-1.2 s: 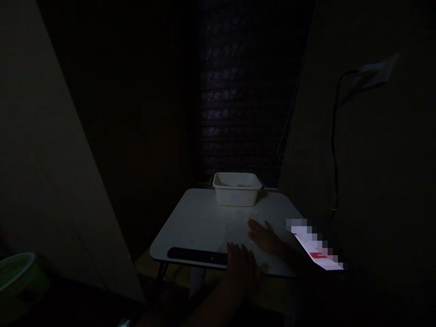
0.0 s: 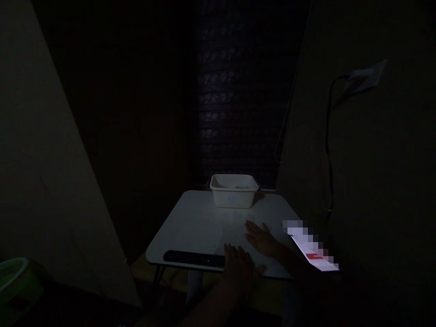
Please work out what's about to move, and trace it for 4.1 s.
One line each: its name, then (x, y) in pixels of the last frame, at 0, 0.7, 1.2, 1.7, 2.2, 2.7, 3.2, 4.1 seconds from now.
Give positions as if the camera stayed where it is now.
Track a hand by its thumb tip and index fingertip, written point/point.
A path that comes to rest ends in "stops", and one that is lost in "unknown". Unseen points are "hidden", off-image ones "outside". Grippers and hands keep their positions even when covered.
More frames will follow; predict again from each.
right hand: (247, 237)/(243, 229) (246, 224)/(245, 217) (246, 237)/(243, 227) (244, 223)/(245, 217) (252, 236)/(247, 226) (250, 229)/(247, 224) (250, 231)/(246, 224) (257, 225)/(253, 222)

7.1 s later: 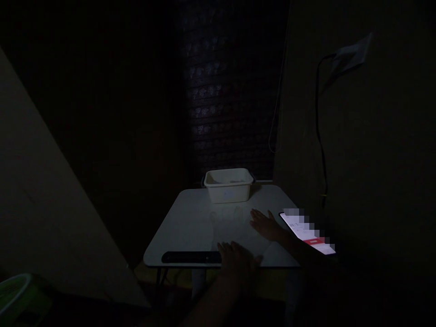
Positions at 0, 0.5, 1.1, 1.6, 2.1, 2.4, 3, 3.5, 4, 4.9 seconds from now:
right hand: (252, 224)/(248, 215) (258, 217)/(255, 214) (250, 225)/(246, 218) (259, 219)/(252, 215) (245, 231)/(241, 220) (247, 227)/(244, 218) (254, 218)/(252, 215) (246, 230)/(242, 220) (251, 218)/(249, 214) (249, 219)/(246, 214)

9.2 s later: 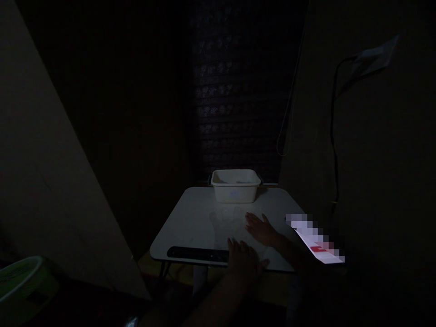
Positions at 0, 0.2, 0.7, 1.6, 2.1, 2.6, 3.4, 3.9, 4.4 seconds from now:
left hand: (268, 260)/(252, 248) (266, 260)/(252, 248) (269, 263)/(257, 249) (269, 263)/(257, 250) (268, 262)/(258, 254) (270, 267)/(259, 255) (267, 260)/(256, 246) (265, 260)/(252, 245) (265, 261)/(252, 245)
right hand: (247, 228)/(244, 218) (251, 225)/(249, 217) (260, 223)/(258, 217) (255, 225)/(252, 221) (261, 227)/(259, 222) (247, 224)/(245, 218) (257, 221)/(256, 219) (248, 223)/(247, 215) (241, 226)/(238, 218)

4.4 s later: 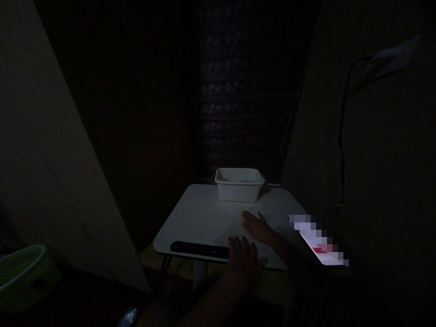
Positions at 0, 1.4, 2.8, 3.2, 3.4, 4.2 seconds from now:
right hand: (243, 224)/(240, 216) (249, 226)/(245, 217) (247, 221)/(244, 214) (250, 222)/(247, 215) (250, 218)/(249, 212) (247, 218)/(246, 212)

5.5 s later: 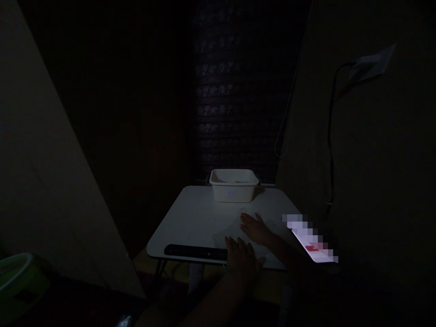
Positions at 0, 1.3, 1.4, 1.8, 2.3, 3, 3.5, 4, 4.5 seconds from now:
clear plastic bag: (246, 237) (243, 238) (242, 238) (240, 238) (239, 236) (238, 236) (236, 233) (239, 233) (240, 235)
left hand: (263, 257)/(250, 244) (263, 259)/(250, 245) (262, 259)/(249, 244) (261, 256)/(247, 242) (257, 252)/(242, 240) (256, 252)/(241, 242) (255, 247)/(241, 242) (261, 252)/(248, 246) (267, 260)/(256, 247)
right hand: (241, 226)/(238, 219) (237, 219)/(236, 214) (236, 217)/(236, 212) (240, 221)/(238, 214) (242, 226)/(238, 219) (244, 226)/(240, 220) (252, 226)/(248, 222) (248, 219)/(244, 216) (252, 223)/(248, 220)

